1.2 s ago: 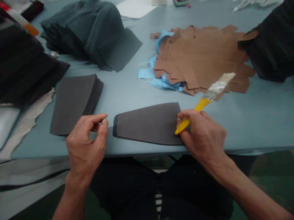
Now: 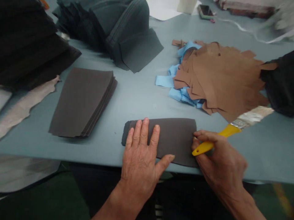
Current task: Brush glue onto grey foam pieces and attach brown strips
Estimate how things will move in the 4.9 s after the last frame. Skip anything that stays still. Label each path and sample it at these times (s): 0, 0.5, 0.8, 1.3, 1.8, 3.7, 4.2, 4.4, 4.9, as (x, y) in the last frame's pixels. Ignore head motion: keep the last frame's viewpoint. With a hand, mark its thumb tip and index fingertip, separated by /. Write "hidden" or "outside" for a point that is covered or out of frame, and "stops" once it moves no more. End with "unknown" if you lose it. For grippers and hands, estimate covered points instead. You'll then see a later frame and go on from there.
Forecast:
yellow-handled glue brush: (231, 130) (183, 126) (190, 127) (200, 129) (200, 129) hidden (155, 134) (153, 135) (147, 119)
left hand: (170, 153)/(155, 127) (155, 145)/(155, 127) (155, 144)/(155, 127) (157, 145)/(155, 126) (173, 147)/(175, 126) (185, 161)/(167, 130) (182, 153)/(172, 127) (182, 154)/(170, 127) (184, 164)/(167, 130)
right hand: (195, 140)/(196, 139) (167, 138)/(164, 136) (171, 139)/(170, 135) (180, 141)/(179, 135) (181, 140)/(179, 137) unknown

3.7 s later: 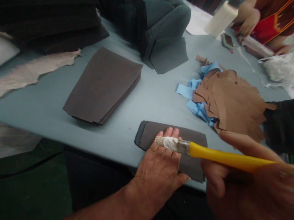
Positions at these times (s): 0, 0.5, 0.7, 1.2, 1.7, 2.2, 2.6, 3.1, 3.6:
yellow-handled glue brush: hidden (189, 141) (188, 141) (189, 124) (163, 110) (169, 104) (174, 101) (262, 115) outside
left hand: (192, 173)/(180, 138) (193, 165)/(188, 137) (193, 165)/(187, 136) (190, 176)/(182, 138) (190, 175)/(181, 138) (189, 176)/(180, 137) (189, 174)/(180, 138) (187, 173)/(181, 138) (187, 170)/(180, 136)

